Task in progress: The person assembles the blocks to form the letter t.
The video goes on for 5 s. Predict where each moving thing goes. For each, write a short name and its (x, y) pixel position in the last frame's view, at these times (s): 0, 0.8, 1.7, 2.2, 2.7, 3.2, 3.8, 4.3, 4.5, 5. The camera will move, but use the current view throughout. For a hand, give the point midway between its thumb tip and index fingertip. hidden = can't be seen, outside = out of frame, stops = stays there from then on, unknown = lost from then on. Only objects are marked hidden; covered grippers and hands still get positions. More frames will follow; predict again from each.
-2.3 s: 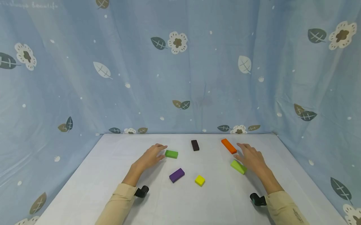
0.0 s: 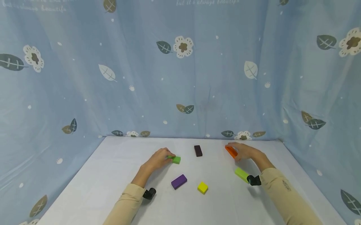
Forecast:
long orange block: (231, 151) (231, 154) (230, 152) (231, 153) (231, 152) (232, 152) (229, 153) (224, 155) (221, 156) (217, 160)
right hand: (230, 155) (229, 156) (228, 155) (228, 155) (229, 154) (229, 154) (225, 155) (220, 157) (218, 158) (213, 162)

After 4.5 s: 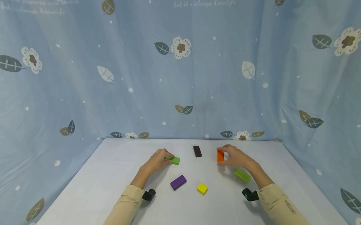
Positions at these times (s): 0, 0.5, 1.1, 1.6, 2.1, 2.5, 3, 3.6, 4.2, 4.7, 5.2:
long orange block: (221, 156) (216, 160) (210, 163) (206, 165) (202, 167) (200, 168) (196, 170) stops
right hand: (217, 158) (212, 162) (206, 165) (201, 168) (198, 170) (196, 170) (192, 173) stops

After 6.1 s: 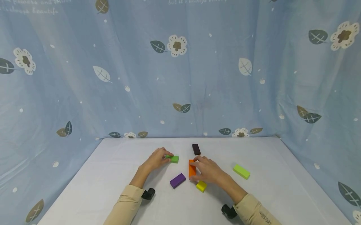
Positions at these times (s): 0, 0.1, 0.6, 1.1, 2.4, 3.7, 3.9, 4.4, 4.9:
green block: (173, 159) (173, 159) (172, 159) (173, 160) (177, 159) (185, 156) stops
left hand: (170, 160) (170, 160) (169, 161) (169, 161) (173, 160) (182, 158) stops

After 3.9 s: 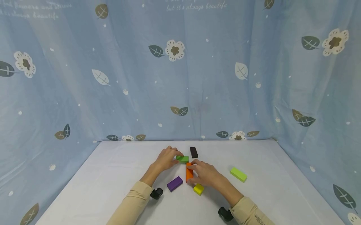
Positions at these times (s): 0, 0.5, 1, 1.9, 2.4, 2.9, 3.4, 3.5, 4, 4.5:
left hand: (180, 161) (181, 162) (180, 162) (181, 163) (186, 169) stops
right hand: (186, 177) (186, 177) (186, 177) (186, 177) (186, 178) (186, 177) (186, 177) (186, 175) (194, 162) (198, 155)

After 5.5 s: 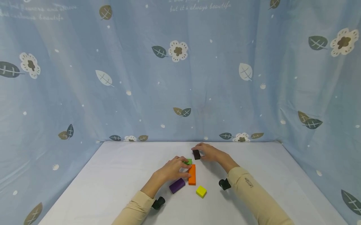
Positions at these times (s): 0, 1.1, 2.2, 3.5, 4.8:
dark brown block: (196, 154) (197, 155) (200, 155) (201, 157) (202, 160)
right hand: (196, 156) (196, 158) (196, 159) (198, 162) (201, 162)

